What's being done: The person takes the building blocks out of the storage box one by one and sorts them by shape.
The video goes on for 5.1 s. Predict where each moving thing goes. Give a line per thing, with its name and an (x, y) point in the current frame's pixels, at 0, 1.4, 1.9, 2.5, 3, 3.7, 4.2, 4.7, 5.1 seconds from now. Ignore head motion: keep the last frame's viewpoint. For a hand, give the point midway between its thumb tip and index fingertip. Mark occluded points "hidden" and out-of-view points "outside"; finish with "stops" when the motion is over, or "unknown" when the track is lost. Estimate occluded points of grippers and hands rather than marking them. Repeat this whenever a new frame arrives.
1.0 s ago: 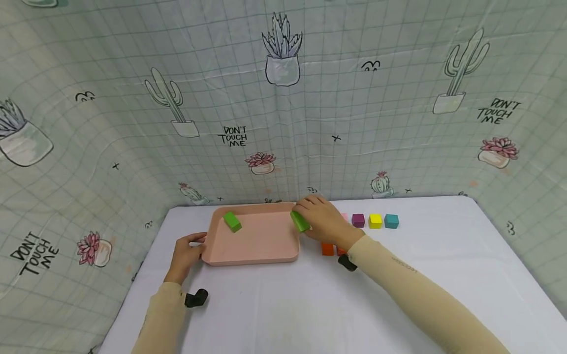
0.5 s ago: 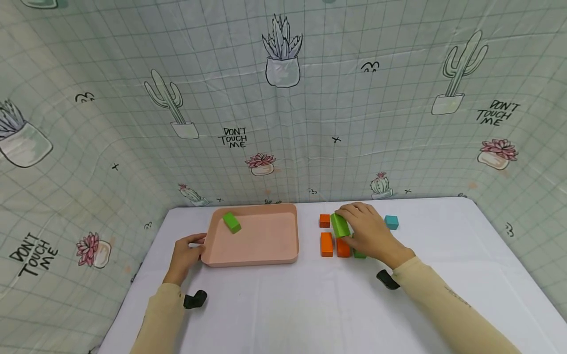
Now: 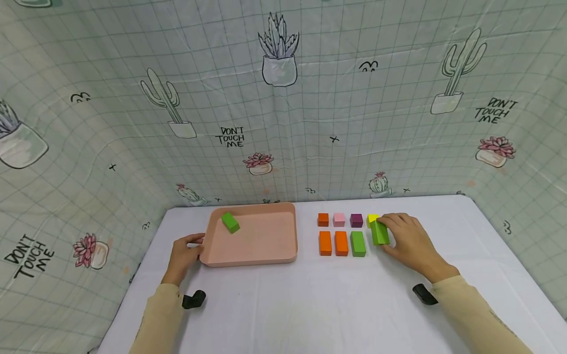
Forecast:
right hand: (380, 231) (374, 241) (357, 225) (318, 221) (298, 225) (270, 220) (253, 217) (242, 219) (238, 222)

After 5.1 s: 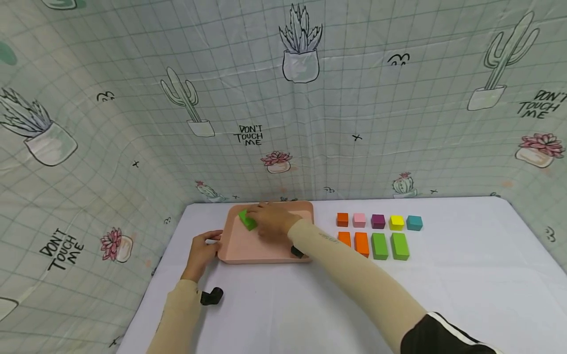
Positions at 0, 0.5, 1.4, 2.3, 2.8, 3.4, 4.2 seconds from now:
green rectangular block: (247, 219) (248, 219) (253, 228) (272, 213) (305, 208) (348, 205) (406, 224)
right hand: (256, 220) (255, 224) (253, 227) (272, 211) (304, 208) (349, 205) (406, 224)

